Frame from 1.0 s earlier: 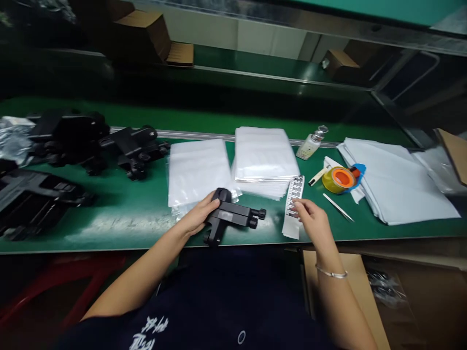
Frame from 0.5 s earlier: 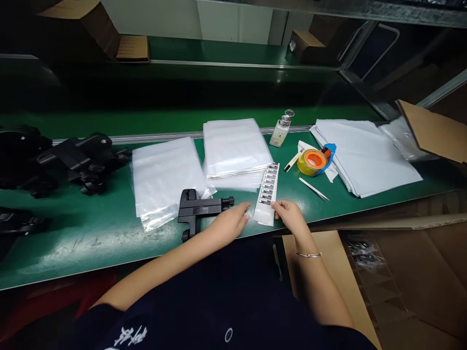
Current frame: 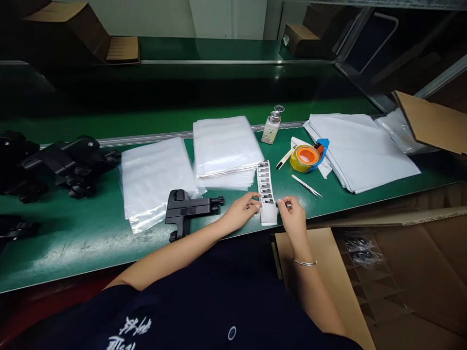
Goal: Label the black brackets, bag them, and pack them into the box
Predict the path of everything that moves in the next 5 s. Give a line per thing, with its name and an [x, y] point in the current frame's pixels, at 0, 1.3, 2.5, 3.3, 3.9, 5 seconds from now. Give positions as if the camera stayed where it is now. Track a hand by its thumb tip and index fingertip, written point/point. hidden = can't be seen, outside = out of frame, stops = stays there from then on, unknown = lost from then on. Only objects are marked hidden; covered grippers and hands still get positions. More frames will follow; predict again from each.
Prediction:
black bracket: [187, 209] [198, 215] [196, 214] [198, 214] [197, 213] [229, 194]
clear plastic bag: [158, 181] [158, 181] [158, 181] [158, 181] [158, 181] [194, 217]
small barcode label: [279, 203] [206, 211] [198, 214] [199, 215] [196, 214] [234, 203]
left hand: [260, 207]/[263, 198] [185, 208]/[196, 200] [188, 211]/[199, 201] [189, 223]/[198, 219] [176, 227]/[187, 216] [215, 244]/[224, 223]
right hand: [276, 200]/[279, 205] [214, 206]/[217, 212] [202, 205]/[206, 212] [211, 210]/[209, 198] [215, 213]/[208, 198] [249, 219]/[239, 205]

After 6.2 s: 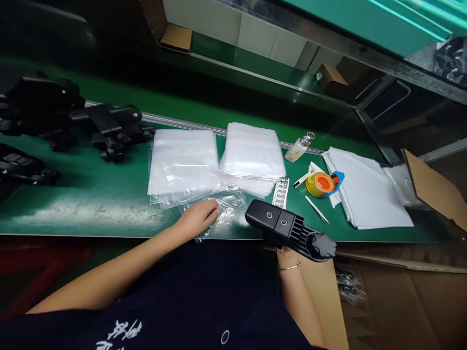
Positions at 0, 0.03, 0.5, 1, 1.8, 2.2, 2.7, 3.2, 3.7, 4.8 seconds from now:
black bracket: hidden hidden [231, 222] [233, 200] [217, 196] [217, 185] [213, 225] [233, 214] [419, 345] [349, 293]
clear plastic bag: [208, 197] [208, 198] [212, 201] [219, 189] [194, 190] [212, 187] [237, 237] [242, 204] outside [350, 292]
left hand: [218, 210]/[215, 217] [218, 210]/[214, 217] [209, 209]/[209, 215] [210, 205]/[220, 198] [232, 205]/[241, 204] [249, 218]/[262, 221] [207, 239]/[224, 222] [224, 227]/[228, 181] [280, 251]/[305, 232] [261, 224]/[264, 222]

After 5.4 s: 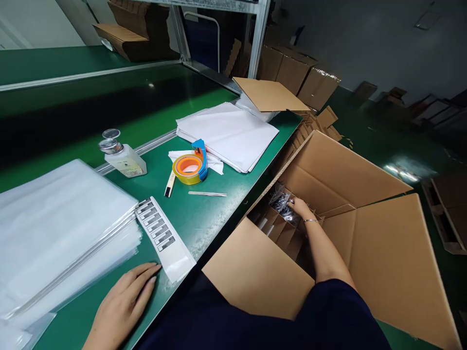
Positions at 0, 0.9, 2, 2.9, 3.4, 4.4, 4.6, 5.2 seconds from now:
black bracket: [284, 204] [332, 184] [154, 295] [111, 336] outside outside outside outside
clear plastic bag: [282, 204] [334, 185] [162, 283] [115, 324] outside outside outside outside
left hand: [154, 282]/[159, 268] [154, 281]/[162, 266] outside/[97, 309] outside outside outside outside/[27, 346] outside/[45, 338]
right hand: [287, 204]/[290, 203] [367, 174]/[367, 176] [205, 264]/[199, 252] [170, 277]/[165, 274] [153, 302]/[136, 301] [134, 287]/[145, 293] [131, 294]/[135, 280] [137, 317]/[135, 273]

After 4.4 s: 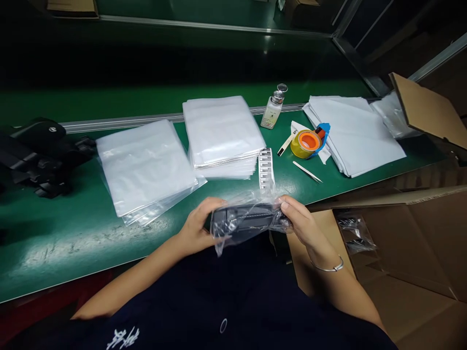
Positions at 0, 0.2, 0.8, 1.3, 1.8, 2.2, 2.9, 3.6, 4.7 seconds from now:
black bracket: [247, 220] [240, 214] [238, 217] [252, 206] [253, 207] [265, 201] [257, 212] [246, 219] [258, 220]
clear plastic bag: [248, 220] [244, 212] [242, 218] [252, 210] [253, 213] [268, 210] [258, 215] [247, 222] [257, 227]
small barcode label: hidden hidden [234, 216] [250, 199] [244, 201] hidden hidden [240, 202] [250, 207]
left hand: [230, 234]/[226, 204] [221, 218]/[216, 190] [220, 201]/[224, 192] [229, 190]/[238, 195] [230, 191]/[237, 195] [251, 226]/[248, 174] [235, 237]/[237, 186] [220, 195]/[234, 197] [238, 195]/[246, 202]
right hand: [282, 202]/[273, 210] [287, 205]/[275, 198] [273, 219]/[274, 194] [279, 201]/[276, 186] [281, 202]/[280, 186] [270, 194]/[264, 195] [289, 203]/[291, 193] [282, 203]/[274, 191] [291, 211]/[286, 196]

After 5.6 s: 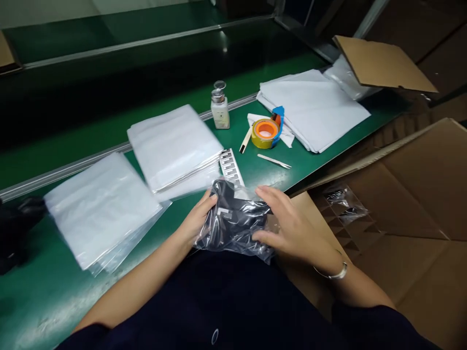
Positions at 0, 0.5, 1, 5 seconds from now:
black bracket: [232, 220] [292, 226] [415, 226] hidden
clear plastic bag: [233, 224] [288, 228] [416, 231] hidden
small barcode label: [223, 213] [288, 241] hidden hidden
right hand: [257, 238]/[256, 195] [333, 251]/[318, 217] [462, 230]/[456, 230] [107, 278]/[101, 259]

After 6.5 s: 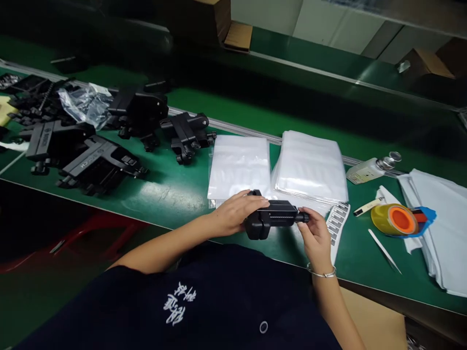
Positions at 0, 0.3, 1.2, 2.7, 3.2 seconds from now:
black bracket: [270, 215] [267, 215] [265, 215] [257, 193] [287, 218]
left hand: [254, 222]/[268, 201] [249, 220]/[263, 203] [254, 206]/[251, 192] [237, 174]/[247, 183] [281, 225]/[278, 182]
right hand: [299, 222]/[301, 209] [297, 223]/[299, 211] [301, 228]/[291, 224] [271, 243]/[261, 228] [306, 216]/[295, 211]

